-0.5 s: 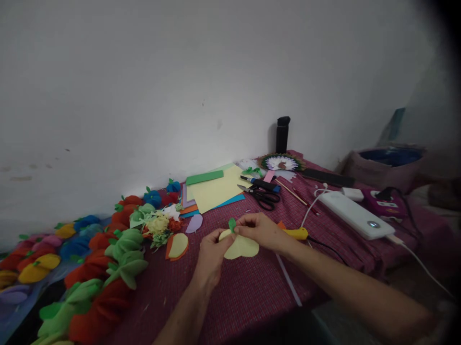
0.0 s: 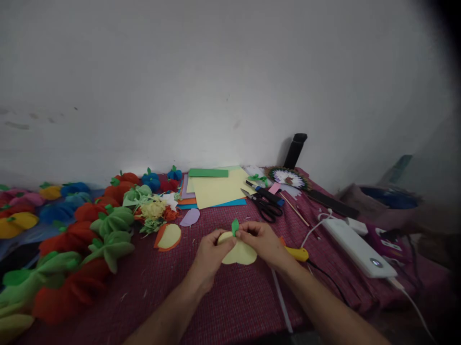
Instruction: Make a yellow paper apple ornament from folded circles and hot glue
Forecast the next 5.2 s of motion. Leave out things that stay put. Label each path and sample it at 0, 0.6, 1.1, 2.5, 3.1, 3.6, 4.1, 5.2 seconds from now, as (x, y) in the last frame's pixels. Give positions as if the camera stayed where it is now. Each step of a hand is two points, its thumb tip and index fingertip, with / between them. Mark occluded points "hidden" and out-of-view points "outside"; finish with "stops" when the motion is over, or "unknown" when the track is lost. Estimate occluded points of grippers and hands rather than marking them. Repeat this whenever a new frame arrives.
left hand: (236, 240)/(235, 240) (236, 241)/(234, 244) (236, 239)/(234, 243) (237, 241)/(236, 241) (240, 244)/(239, 243) (240, 247)/(237, 234) (242, 246)/(235, 234) (244, 246)/(238, 250)
right hand: (237, 233)/(237, 237) (236, 238)/(239, 243) (236, 236)/(240, 242) (239, 238)/(238, 240) (240, 237)/(242, 241) (245, 233)/(246, 238) (244, 237)/(244, 240) (241, 242)/(239, 248)

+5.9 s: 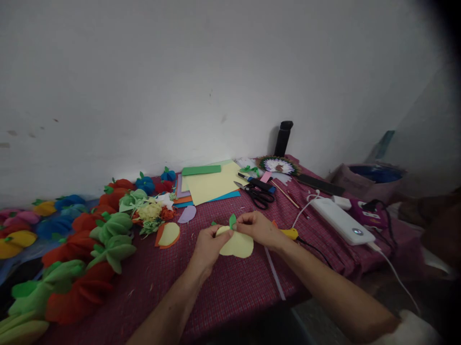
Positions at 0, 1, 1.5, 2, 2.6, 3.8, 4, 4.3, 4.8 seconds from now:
left hand: (235, 231)/(233, 234) (234, 232)/(233, 235) (232, 230)/(232, 233) (236, 233)/(235, 232) (235, 232)/(233, 235) (233, 230)/(230, 229) (231, 227)/(229, 232) (227, 223)/(230, 228) (231, 227)/(229, 230)

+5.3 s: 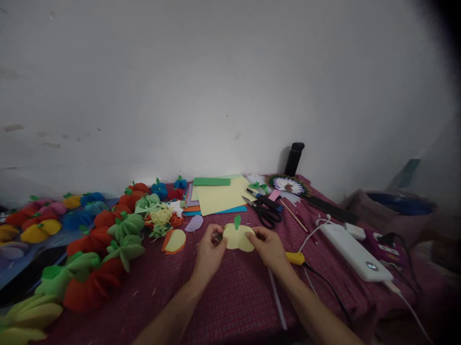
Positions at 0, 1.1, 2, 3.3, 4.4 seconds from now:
yellow paper apple with green leaf: (238, 237) (231, 247) (229, 249) (233, 250) (239, 241)
left hand: (225, 238)/(223, 232) (229, 239)/(227, 243) (224, 233)/(227, 242) (232, 241)/(229, 246) (236, 244)/(235, 236)
right hand: (247, 232)/(245, 235) (238, 242)/(237, 244) (237, 243)/(238, 246) (240, 243)/(241, 247) (244, 247)/(242, 234)

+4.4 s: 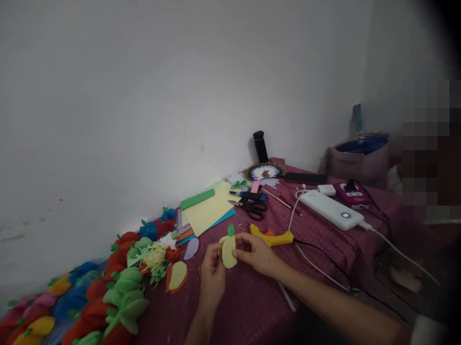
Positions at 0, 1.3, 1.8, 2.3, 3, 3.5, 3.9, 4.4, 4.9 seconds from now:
yellow paper apple with green leaf: (229, 250) (225, 257) (226, 292) (224, 298) (220, 299) (225, 296) (226, 297) (222, 298) (228, 295)
left hand: (227, 254)/(224, 247) (217, 256)/(220, 253) (212, 300)/(213, 301) (211, 314)/(211, 295) (210, 328)/(222, 302) (218, 328)/(230, 307) (218, 328)/(229, 307) (213, 291)/(212, 278) (213, 293)/(215, 279)
right hand: (234, 254)/(230, 242) (233, 250)/(233, 245) (235, 280)/(230, 275) (236, 290)/(228, 286) (226, 317)/(227, 300) (232, 287)/(236, 296) (231, 288)/(238, 294) (231, 313)/(224, 312) (235, 291)/(232, 273)

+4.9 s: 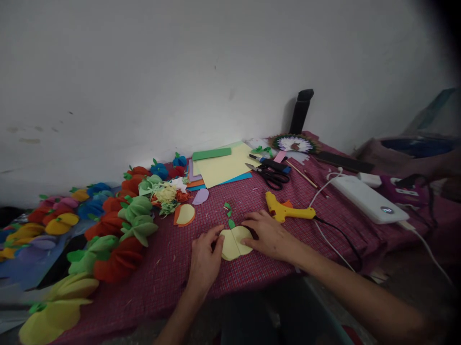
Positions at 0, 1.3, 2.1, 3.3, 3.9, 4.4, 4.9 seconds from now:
left hand: (223, 237)/(225, 227) (225, 235)/(229, 245) stops
right hand: (244, 242)/(241, 226) (247, 235)/(240, 238) (261, 243)/(250, 243) (256, 232)/(248, 235) (246, 239)/(236, 237) (236, 254)/(239, 244) (242, 232)/(248, 241)

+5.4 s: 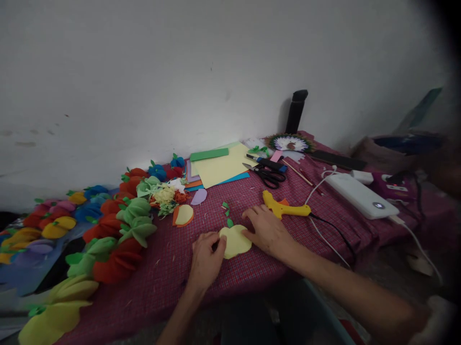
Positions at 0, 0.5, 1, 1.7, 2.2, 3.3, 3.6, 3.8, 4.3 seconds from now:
left hand: (225, 236)/(228, 244) (228, 246)/(233, 238) (221, 240)/(224, 230) (218, 241)/(219, 225) (223, 259)/(226, 240) (223, 278)/(240, 261) (221, 276)/(236, 256) (220, 265)/(229, 246) (226, 250)/(232, 241)
right hand: (244, 230)/(245, 226) (236, 227)/(242, 236) (244, 230)/(250, 238) (246, 234)/(246, 229) (243, 232)/(246, 238) (243, 231)/(246, 238) (244, 231)/(246, 238) (244, 231)/(246, 239) (243, 233)/(243, 242)

